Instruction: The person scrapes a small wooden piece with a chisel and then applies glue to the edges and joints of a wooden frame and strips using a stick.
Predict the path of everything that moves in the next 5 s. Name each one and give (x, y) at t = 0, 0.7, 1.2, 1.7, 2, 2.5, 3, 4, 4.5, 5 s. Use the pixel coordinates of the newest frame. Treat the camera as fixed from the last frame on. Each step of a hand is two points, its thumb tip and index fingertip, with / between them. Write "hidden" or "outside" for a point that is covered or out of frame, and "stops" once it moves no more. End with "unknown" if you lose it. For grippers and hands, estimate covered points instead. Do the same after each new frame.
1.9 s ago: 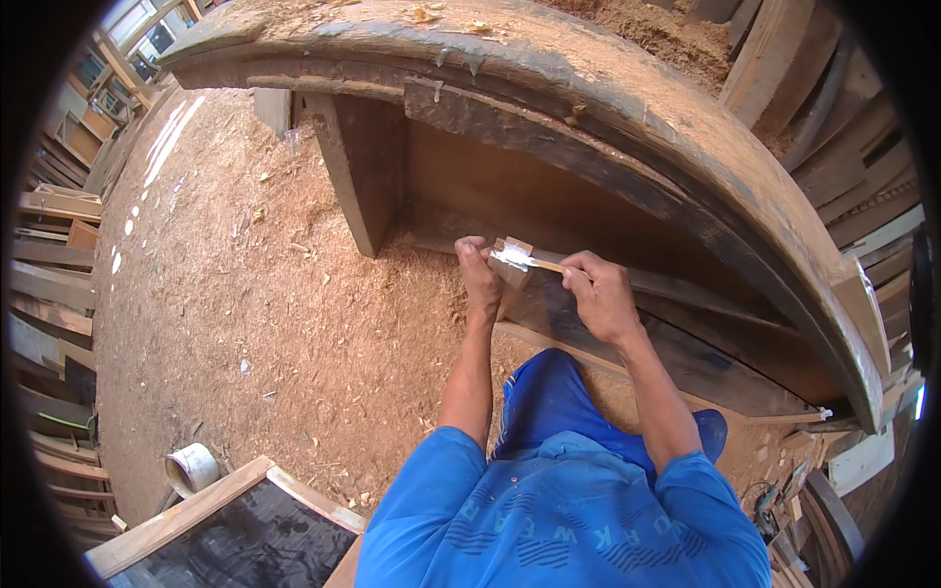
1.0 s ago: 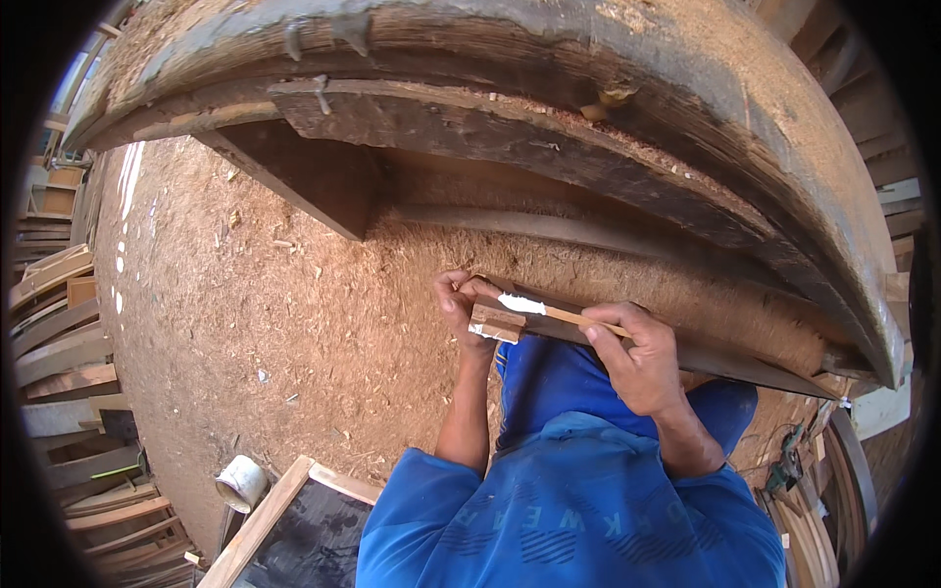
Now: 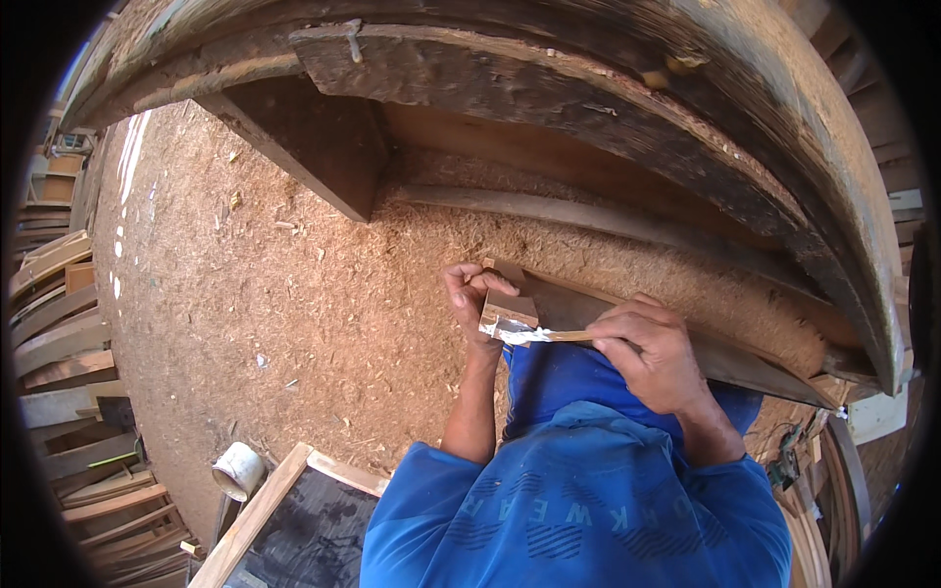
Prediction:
wooden glue stick: (559, 337) (560, 351) (576, 316) (569, 326) (559, 324) (532, 287) (593, 321) (527, 267) (526, 274) (528, 264)
left hand: (456, 296)/(475, 267) (459, 295)/(476, 267) (457, 297)/(476, 268) (456, 294)/(477, 268) (456, 294)/(479, 268) (456, 293)/(476, 268) (462, 292)/(481, 267) (464, 290)/(484, 265) (463, 285)/(482, 260) (467, 259)/(489, 244)
right hand: (607, 340)/(598, 329) (600, 343)/(595, 335) (607, 337)/(602, 326) (610, 335)/(604, 325) (600, 331)/(598, 324) (575, 295)/(573, 288) (624, 325)/(621, 321) (578, 255)/(574, 247) (564, 258)/(559, 249) (570, 254)/(567, 243)

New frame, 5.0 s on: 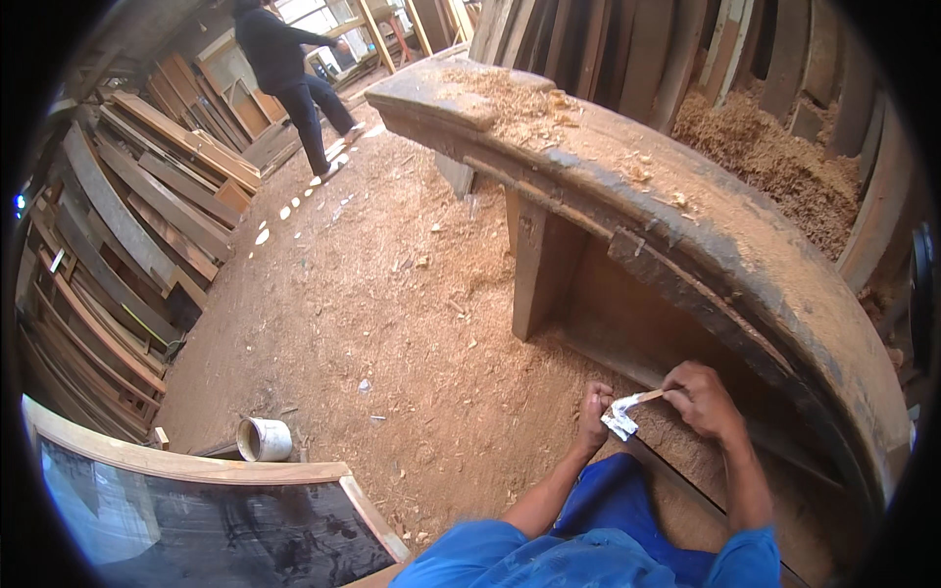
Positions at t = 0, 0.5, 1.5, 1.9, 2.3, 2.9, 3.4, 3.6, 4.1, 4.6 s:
wooden glue stick: (644, 397) (690, 443) (712, 434) (648, 426) (665, 410) (658, 396) (659, 424) (678, 434) (656, 430) (655, 419)
wooden frame with dark glass pane: (698, 494) (703, 497) (736, 506) (723, 501) (723, 499) (713, 489) (707, 479) stops
left hand: (595, 394)/(611, 393) (595, 384)/(609, 383) (599, 371)/(611, 372) (605, 379)/(617, 381) (603, 384)/(614, 383) (605, 392)/(617, 391) (601, 396)/(613, 393) (601, 396)/(612, 392) (601, 396)/(612, 394) (599, 407)/(612, 402)
right hand: (671, 398)/(671, 392) (716, 449)/(721, 442) (731, 451)/(730, 444) (667, 451)/(667, 441) (688, 428)/(685, 419) (683, 403)/(681, 394) (686, 431)/(682, 428) (701, 439)/(696, 438) (685, 435)/(680, 431) (682, 413)/(679, 407)

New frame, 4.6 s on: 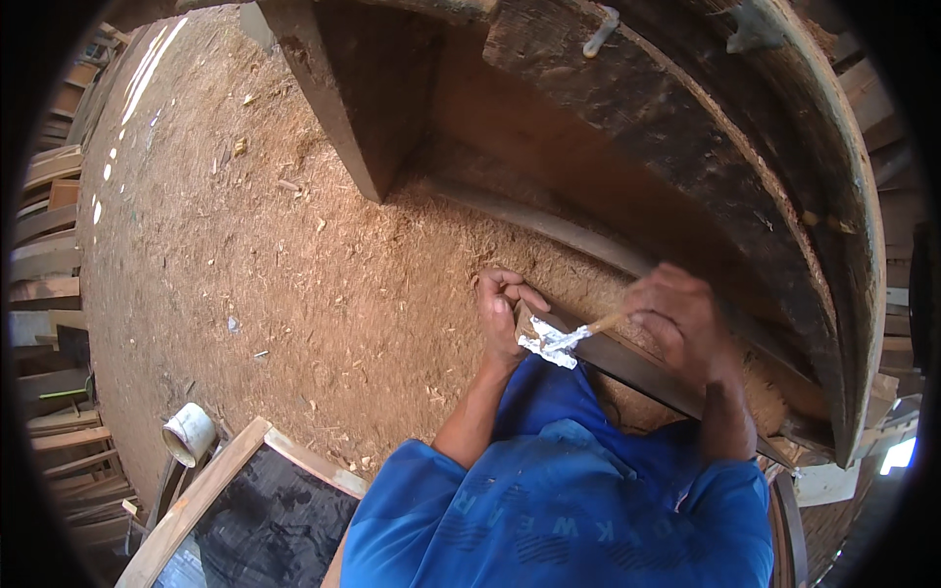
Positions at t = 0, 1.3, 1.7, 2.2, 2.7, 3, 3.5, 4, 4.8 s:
wooden glue stick: (593, 328) (619, 343) (595, 327) (610, 311) (590, 301) (624, 300) (608, 305) (617, 418) hidden
wooden frame with dark glass pane: (662, 387) (685, 376) (684, 375) (684, 373) (686, 369) (690, 373) (686, 367) (678, 347) (670, 316)
left hand: (501, 301)/(515, 279) (487, 223)/(510, 220) (490, 225)/(512, 226) (491, 216)/(519, 226) (491, 217)/(516, 224) (497, 216)/(523, 224) (495, 216)/(517, 221) (493, 213)/(495, 204) (523, 187)/(510, 168)
right hand: (634, 319)/(628, 309) (645, 365)/(643, 347) (623, 348)/(613, 332) (637, 336)/(636, 329) (609, 330)/(605, 320) (644, 321)/(643, 315) (620, 337)/(618, 327) (643, 432)/(635, 422) (616, 579)/(609, 582)

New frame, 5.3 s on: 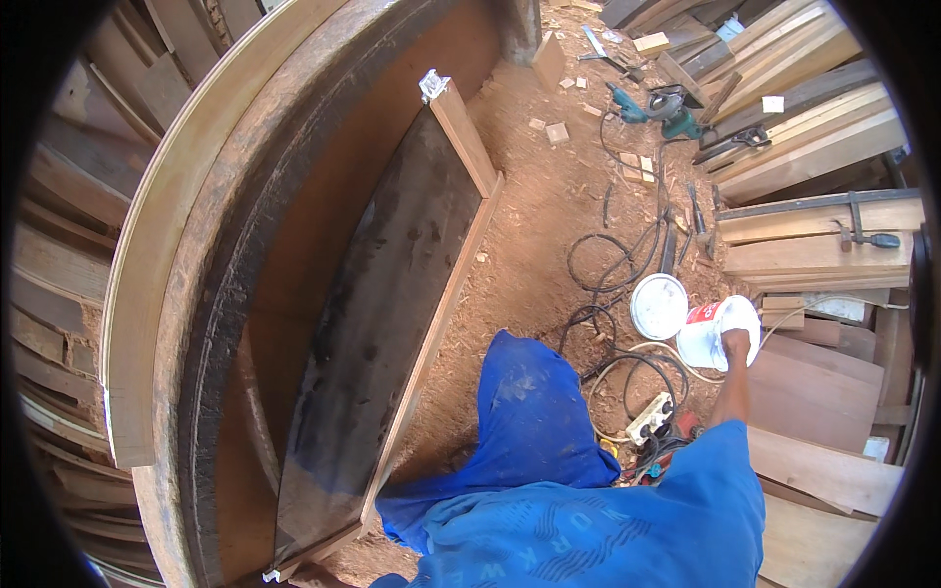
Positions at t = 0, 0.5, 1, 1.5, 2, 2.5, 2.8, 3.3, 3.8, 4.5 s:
wooden glue stick: hidden (730, 322) (586, 271) (315, 555) (314, 570) (309, 568) (300, 583) (275, 568) (280, 555) (286, 557)
wooden frame with dark glass pane: (379, 316) (385, 321) (392, 338) (371, 426) (354, 450) (345, 465) (341, 470) (339, 506) (330, 532) (336, 513)
left hand: (312, 553)/(310, 547) (303, 542)/(302, 536) (296, 561)/(299, 558) (309, 570)/(306, 555) (316, 564)/(315, 546) (317, 566)/(317, 547) (313, 565)/(312, 546) (319, 570)/(316, 550) stops
right hand: (722, 335)/(728, 333) (731, 334)/(731, 332) (615, 288)/(608, 280) (327, 547)/(321, 544) (333, 572)/(328, 570) (327, 578)/(323, 577) outside (263, 557)/(263, 556) (267, 546)/(268, 546) (270, 548)/(273, 545)

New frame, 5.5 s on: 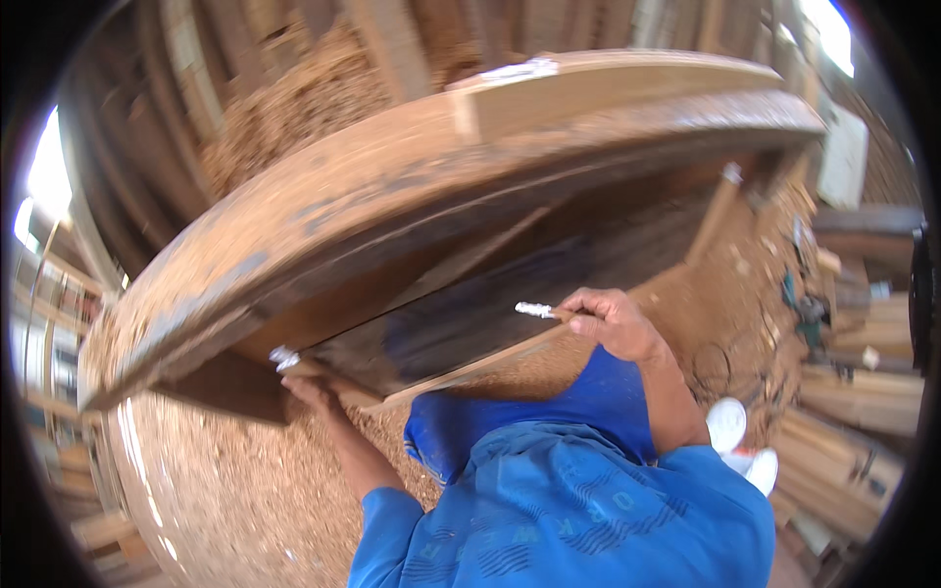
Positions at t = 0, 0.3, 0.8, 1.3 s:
wooden glue stick: (547, 312) (707, 308) (745, 425) (721, 429)
wooden frame with dark glass pane: (507, 301) (517, 291) (524, 276) (520, 264)
right hand: (567, 323)/(555, 313) (707, 330)/(704, 320) (736, 433)/(732, 433) (708, 436)/(718, 440)

